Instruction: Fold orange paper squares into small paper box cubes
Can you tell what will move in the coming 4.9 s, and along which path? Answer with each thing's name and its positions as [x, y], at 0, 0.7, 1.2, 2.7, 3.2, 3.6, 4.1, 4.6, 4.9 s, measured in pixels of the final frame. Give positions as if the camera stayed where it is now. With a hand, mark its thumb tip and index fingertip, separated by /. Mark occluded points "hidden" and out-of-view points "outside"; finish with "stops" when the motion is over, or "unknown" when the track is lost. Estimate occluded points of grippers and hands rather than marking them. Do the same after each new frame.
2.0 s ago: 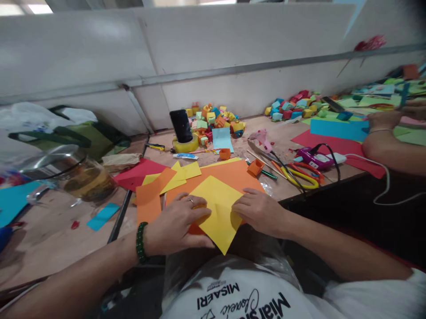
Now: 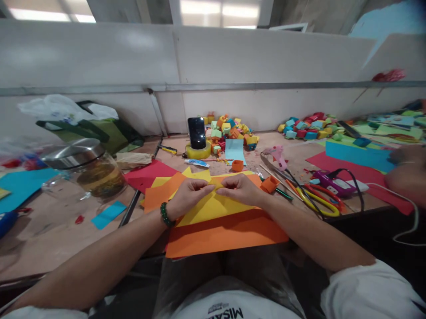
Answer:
yellow paper square: [213, 205] [213, 208] [213, 208] [224, 200] [221, 198] [225, 200] [220, 202] stops
left hand: [217, 187]/[209, 196] [215, 189]/[207, 200] [215, 188]/[204, 199] [207, 211]/[218, 216] [209, 216]/[216, 218] [207, 216]/[215, 217] [185, 223]/[189, 226] [199, 227]/[193, 225] [192, 228]/[186, 228]
right hand: [214, 192]/[233, 192] [215, 192]/[232, 196] [215, 193]/[233, 195] [225, 195]/[222, 196] [231, 217]/[232, 220] [258, 216]/[253, 220] [262, 212]/[258, 217] [236, 217]/[234, 217] [264, 217]/[260, 218]

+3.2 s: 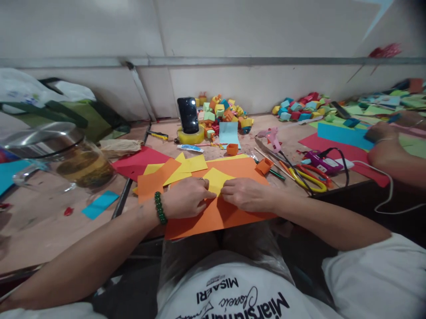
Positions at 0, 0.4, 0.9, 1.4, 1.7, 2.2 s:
left hand: [205, 200]/[212, 202] [203, 200]/[210, 201] [181, 208]/[185, 211] [195, 211]/[189, 209] [188, 212]/[183, 212] [206, 194]/[204, 173]
right hand: [226, 200]/[227, 203] [252, 197]/[247, 201] [256, 193]/[251, 198] [231, 199]/[229, 200] [258, 197]/[254, 199] [252, 191]/[246, 192]

